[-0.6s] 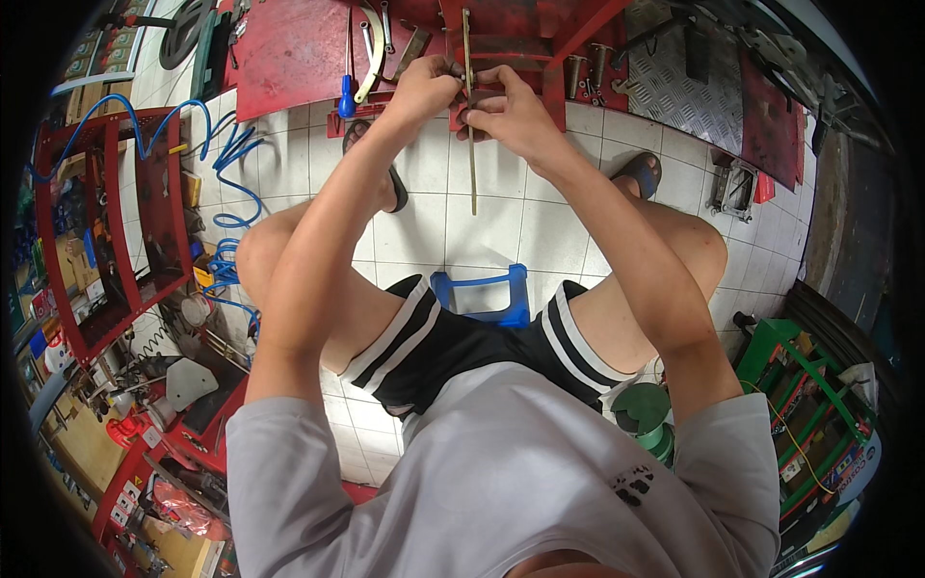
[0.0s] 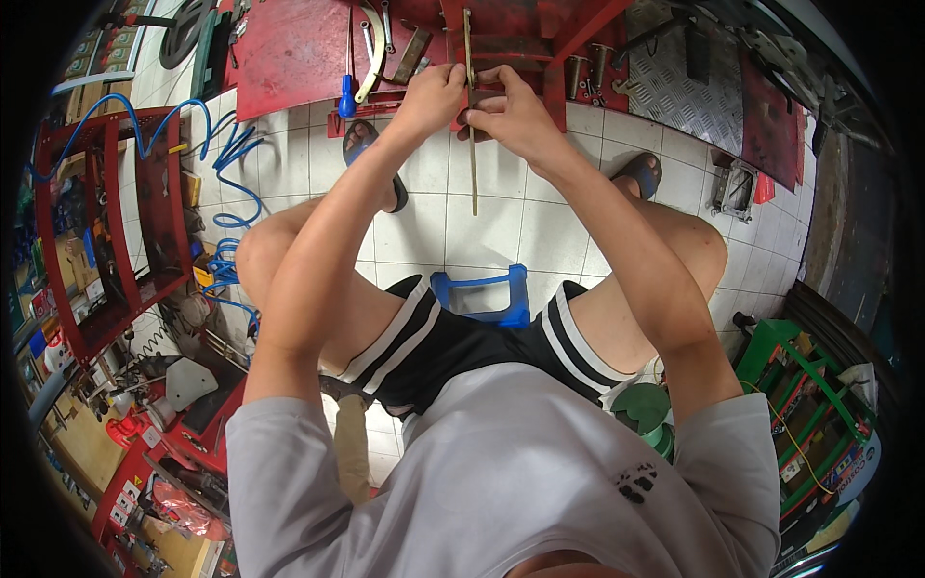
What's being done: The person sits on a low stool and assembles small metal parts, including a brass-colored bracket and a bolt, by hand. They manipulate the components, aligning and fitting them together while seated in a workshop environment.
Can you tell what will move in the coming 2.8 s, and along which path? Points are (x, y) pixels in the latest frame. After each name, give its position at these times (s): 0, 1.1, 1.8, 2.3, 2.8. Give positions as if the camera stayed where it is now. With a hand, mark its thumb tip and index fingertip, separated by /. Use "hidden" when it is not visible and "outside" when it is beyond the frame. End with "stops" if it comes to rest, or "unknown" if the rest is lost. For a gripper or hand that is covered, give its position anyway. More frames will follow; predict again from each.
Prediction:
long brass-colored bracket: (471, 101) (440, 92) (468, 87) stops
left hand: (463, 67)/(460, 81) (577, 84)/(575, 76) (454, 75)/(450, 70) (461, 77)/(458, 71) (470, 71)/(474, 84)
right hand: (468, 118)/(478, 85) (432, 113)/(424, 101) (456, 120)/(472, 76) (480, 78)/(479, 71) (485, 73)/(484, 73)

